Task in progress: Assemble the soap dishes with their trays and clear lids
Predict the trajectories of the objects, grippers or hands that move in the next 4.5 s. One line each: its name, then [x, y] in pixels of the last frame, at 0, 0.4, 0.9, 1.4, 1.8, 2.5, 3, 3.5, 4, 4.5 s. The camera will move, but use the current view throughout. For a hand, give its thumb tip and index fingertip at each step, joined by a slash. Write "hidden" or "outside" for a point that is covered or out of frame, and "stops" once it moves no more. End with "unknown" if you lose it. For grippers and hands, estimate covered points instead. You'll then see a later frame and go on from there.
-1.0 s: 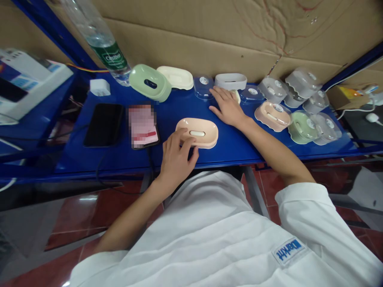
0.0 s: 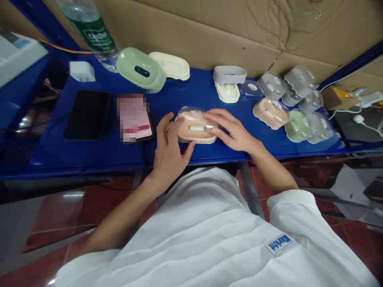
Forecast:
pink soap dish: [197, 129] [197, 131] [203, 131] [206, 132] [258, 90] [280, 75] [283, 77] stops
clear lid with sticker: [196, 120] [198, 127] [203, 128] [207, 129] [261, 83] [282, 71] [284, 74] stops
cream soap dish base: [227, 92] [227, 92] [227, 92] [227, 92] [227, 92] [227, 92] [229, 90] [201, 128] [208, 132] [204, 129]
grey soap dish tray: [230, 75] [230, 75] [230, 75] [230, 75] [230, 75] [230, 75] [230, 75] [227, 73] [227, 77] [219, 66]
left hand: [196, 142]/[185, 119] [195, 143]/[191, 125] [196, 144]/[192, 127] [198, 145]/[195, 125] [198, 145]/[197, 124] [197, 146]/[199, 137] [198, 146]/[200, 137] [200, 148]/[199, 143] [195, 143]/[195, 131] [194, 144]/[195, 132]
right hand: [215, 131]/[200, 115] [214, 145]/[201, 128] [210, 148]/[202, 129] [213, 150]/[211, 117] [251, 110]/[269, 76] [274, 85]/[296, 68] [221, 104]/[222, 95] [225, 97]/[219, 82] [224, 95]/[217, 87] [215, 91]/[212, 75]

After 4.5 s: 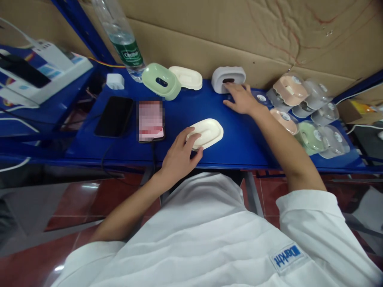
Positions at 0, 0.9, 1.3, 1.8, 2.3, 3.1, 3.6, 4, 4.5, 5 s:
cream soap dish base: [206, 134] [209, 136] [208, 134] [203, 143] [207, 143] [205, 147] hidden hidden hidden hidden
grey soap dish tray: [229, 79] [227, 90] [230, 109] [204, 129] [206, 131] [205, 134] [204, 135] [206, 135] stops
clear lid with sticker: [260, 100] [260, 100] [260, 100] [260, 100] [254, 100] [217, 116] [204, 130] [206, 132] stops
left hand: [200, 148]/[202, 137] [202, 150]/[202, 137] [197, 146]/[199, 133] [197, 146]/[201, 135] [198, 147]/[201, 140] [200, 148]/[198, 139] [202, 148]/[189, 120] [202, 148]/[195, 125] [199, 147]/[195, 124] [198, 146]/[196, 128]
right hand: [224, 101]/[223, 86] [219, 105]/[226, 94] [230, 120]/[225, 114] [212, 145]/[199, 141] [234, 113]/[239, 98] [225, 119]/[224, 104] [219, 142]/[212, 125] [218, 150]/[215, 126] [218, 144]/[213, 121] [215, 149]/[209, 126]

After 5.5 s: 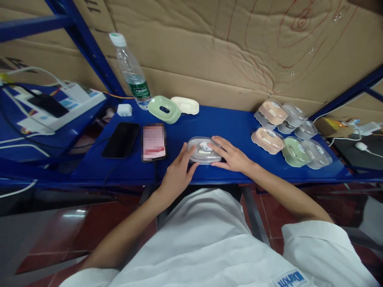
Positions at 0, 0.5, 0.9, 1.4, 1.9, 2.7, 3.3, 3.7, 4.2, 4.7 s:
grey soap dish tray: [204, 151] [217, 133] [233, 117] stops
clear lid with sticker: [205, 148] [217, 130] [234, 115] stops
cream soap dish base: [186, 105] [186, 105] [186, 105] [200, 127] [203, 143] [203, 149] [198, 151] [200, 143] [198, 145] [209, 134]
green soap dish tray: [164, 109] [164, 109] [164, 109] [164, 109] [167, 111] [204, 138] [200, 140] [203, 134] [201, 135] [213, 126]
left hand: [197, 163]/[194, 147] [197, 163]/[195, 146] [196, 163]/[198, 153] [197, 164]/[199, 151] [199, 168]/[204, 151] [198, 165]/[199, 146] [197, 164]/[195, 147] [197, 164]/[196, 148] [197, 165]/[198, 149] [198, 165]/[198, 152]
right hand: [212, 165]/[207, 145] [222, 144]/[222, 127] [198, 127]/[197, 112] [207, 128]/[208, 132] [172, 128]/[169, 114] [211, 151]/[204, 143] [205, 154]/[199, 148] [208, 143]/[202, 138] [205, 148]/[200, 139] [213, 136]/[213, 130]

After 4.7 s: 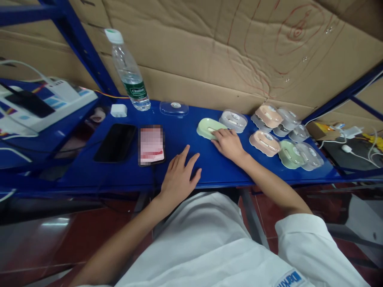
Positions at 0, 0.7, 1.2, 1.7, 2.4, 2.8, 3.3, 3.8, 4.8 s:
green soap dish tray: [212, 128] [219, 122] [219, 122] [219, 120] [212, 124] [211, 122] [201, 127] [198, 129] [200, 133]
clear lid with sticker: [174, 108] [183, 121] [229, 114] [223, 115] [218, 120] [216, 118] [211, 111] [203, 110] [199, 119]
left hand: [197, 168]/[197, 155] [197, 168]/[197, 156] [198, 169]/[198, 158] [198, 169]/[198, 159] [197, 169]/[197, 160] [199, 171]/[199, 162] [191, 131]/[193, 119] [192, 132]/[196, 123] [189, 137]/[197, 123]
right hand: [212, 139]/[212, 132] [183, 133]/[182, 118] [217, 117]/[224, 110] [213, 125]/[220, 115] [216, 134]/[216, 117] [221, 130]/[222, 116] [220, 138]/[212, 127] [218, 142]/[212, 129] [219, 143]/[214, 126]

